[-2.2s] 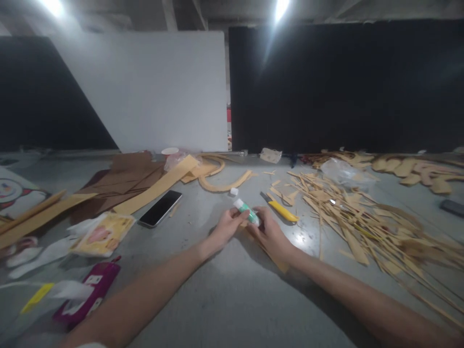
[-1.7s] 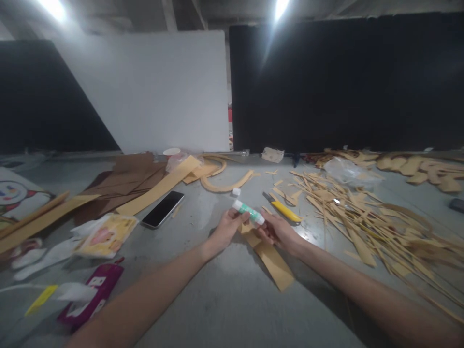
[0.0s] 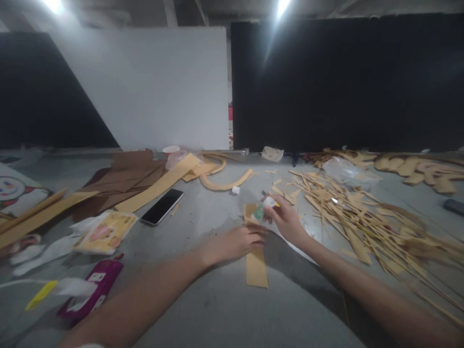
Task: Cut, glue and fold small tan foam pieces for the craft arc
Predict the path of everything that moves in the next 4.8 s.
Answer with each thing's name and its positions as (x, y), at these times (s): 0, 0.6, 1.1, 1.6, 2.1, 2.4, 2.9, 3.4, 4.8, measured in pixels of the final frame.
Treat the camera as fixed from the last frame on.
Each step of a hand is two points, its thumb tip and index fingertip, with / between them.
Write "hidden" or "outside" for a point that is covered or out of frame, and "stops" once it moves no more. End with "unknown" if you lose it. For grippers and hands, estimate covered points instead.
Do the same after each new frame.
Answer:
green and white glue stick: (262, 209) (253, 210) (251, 211) (251, 212) (251, 212) (251, 204) (256, 242) (248, 250) (255, 269)
short tan foam strip: (255, 245) (253, 240) (253, 240) (253, 243) (254, 249) (253, 250) (254, 255) (252, 257) (252, 247)
left hand: (260, 244)/(268, 247) (254, 257)/(261, 245) (257, 257)/(260, 248) (258, 261)/(259, 250) (268, 325)/(263, 299) (265, 324)/(268, 309) (280, 345)/(273, 307) (281, 347)/(276, 311) outside/(276, 341)
right hand: (264, 206)/(264, 205) (250, 216)/(254, 213) (248, 216)/(253, 213) (249, 217)/(251, 214) (251, 218)/(252, 215) (249, 211)/(252, 209) (256, 248)/(259, 244) (252, 264)/(250, 257) (263, 284)/(258, 274)

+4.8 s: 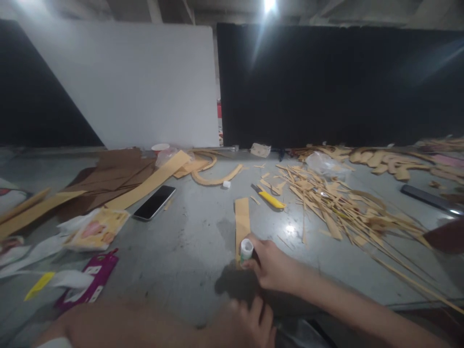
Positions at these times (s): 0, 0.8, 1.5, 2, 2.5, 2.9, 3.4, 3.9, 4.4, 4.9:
green and white glue stick: (246, 251) (251, 248) (245, 233) (236, 216) (241, 209) (245, 214) (246, 208) (252, 216) (252, 230) (250, 231)
short tan foam strip: (243, 234) (244, 235) (245, 244) stops
left hand: (273, 324)/(264, 309) (266, 317)/(258, 287) (269, 312)/(259, 282) stops
right hand: (253, 264)/(248, 256) (256, 263)/(252, 255) (246, 236)/(245, 230) (241, 225)/(239, 220) (244, 217)/(243, 212) (249, 224)/(245, 218) (247, 215)/(248, 211) (253, 226)/(253, 221) (254, 240)/(253, 234) (251, 240)/(251, 234)

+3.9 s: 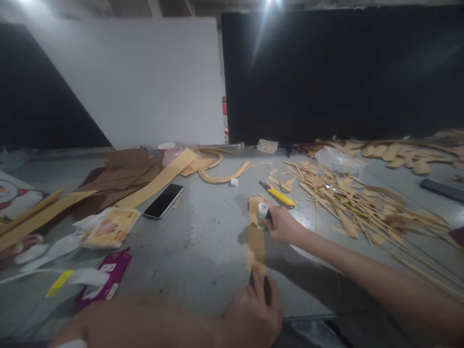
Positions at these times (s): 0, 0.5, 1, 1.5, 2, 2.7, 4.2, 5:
green and white glue stick: (262, 214) (262, 228) (260, 228) (263, 190) (250, 188) (262, 184) (260, 212) (255, 198)
right hand: (263, 223)/(263, 218) (265, 238)/(264, 231) (262, 238)/(261, 232) (264, 197)/(263, 194) (251, 195)/(250, 191) (262, 187)/(260, 186) (261, 220)/(262, 215) (260, 203)/(253, 199)

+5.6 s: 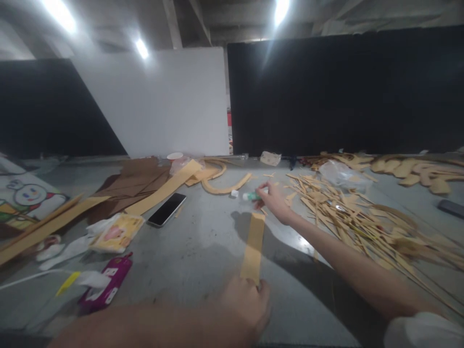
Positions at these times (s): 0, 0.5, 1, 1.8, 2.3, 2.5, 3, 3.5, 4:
green and white glue stick: (252, 196) (260, 175) (264, 173) stops
short tan foam strip: (254, 245) (258, 236) (260, 227) (260, 217) (266, 218) (265, 217) (260, 214) stops
left hand: (266, 311)/(261, 297) (270, 297)/(267, 273) (264, 280)/(268, 257) (265, 241)/(269, 229) (263, 218)/(267, 206) (260, 213)/(265, 203) (254, 207)/(257, 204) (248, 209)/(251, 203) (247, 210)/(249, 202)
right hand: (253, 189)/(259, 190) (256, 177)/(258, 178) (263, 178)/(265, 176) (271, 243)/(275, 217) (262, 232)/(273, 205) (261, 224)/(269, 205) (262, 222)/(267, 206) (264, 218)/(268, 206) (265, 216)/(269, 206)

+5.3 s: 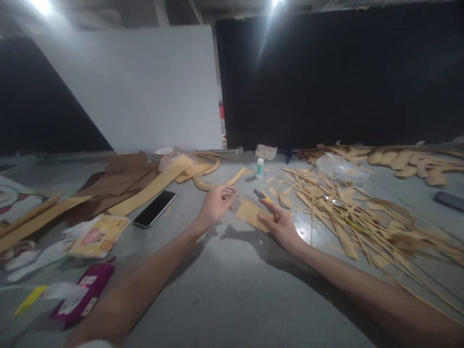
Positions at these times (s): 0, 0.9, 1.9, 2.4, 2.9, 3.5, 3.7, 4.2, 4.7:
short tan foam strip: (250, 213) (248, 216) (249, 217) (249, 217) (249, 222) (249, 223) (249, 223) (253, 237) (255, 237)
left hand: (238, 195)/(236, 193) (238, 212)/(242, 215) (237, 212)/(240, 216) (236, 210)/(239, 214) (242, 217)/(241, 219) (242, 217)/(239, 221) (242, 216)/(239, 222) (250, 224)/(249, 226) (251, 226)/(254, 229)
right hand: (258, 215)/(257, 201) (255, 217)/(262, 207) (258, 215)/(260, 207) (258, 216)/(260, 208) (255, 217)/(259, 210) (256, 216)/(259, 211) (256, 217)/(259, 211) (253, 224)/(252, 224) (253, 223)/(253, 222)

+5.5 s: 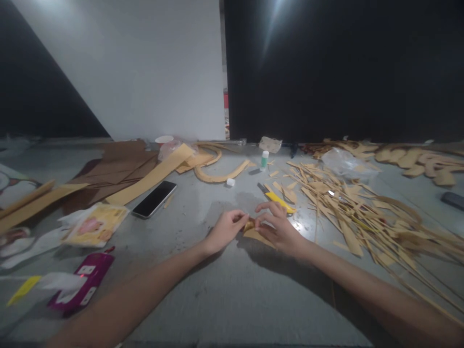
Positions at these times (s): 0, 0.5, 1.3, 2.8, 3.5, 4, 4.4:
short tan foam strip: (256, 234) (258, 235) (261, 228) (262, 230) (255, 216) (249, 212) (248, 213)
left hand: (252, 215)/(250, 225) (255, 217)/(252, 227) (256, 218)/(258, 225) (255, 217)/(259, 225) (245, 205)/(242, 209) (243, 202)/(242, 205) (243, 202)/(241, 205)
right hand: (257, 226)/(257, 229) (256, 223)/(259, 225) (263, 214)/(263, 218) (262, 214)/(263, 217) (254, 223)/(256, 213) (251, 227)/(255, 221) (253, 220)/(252, 227)

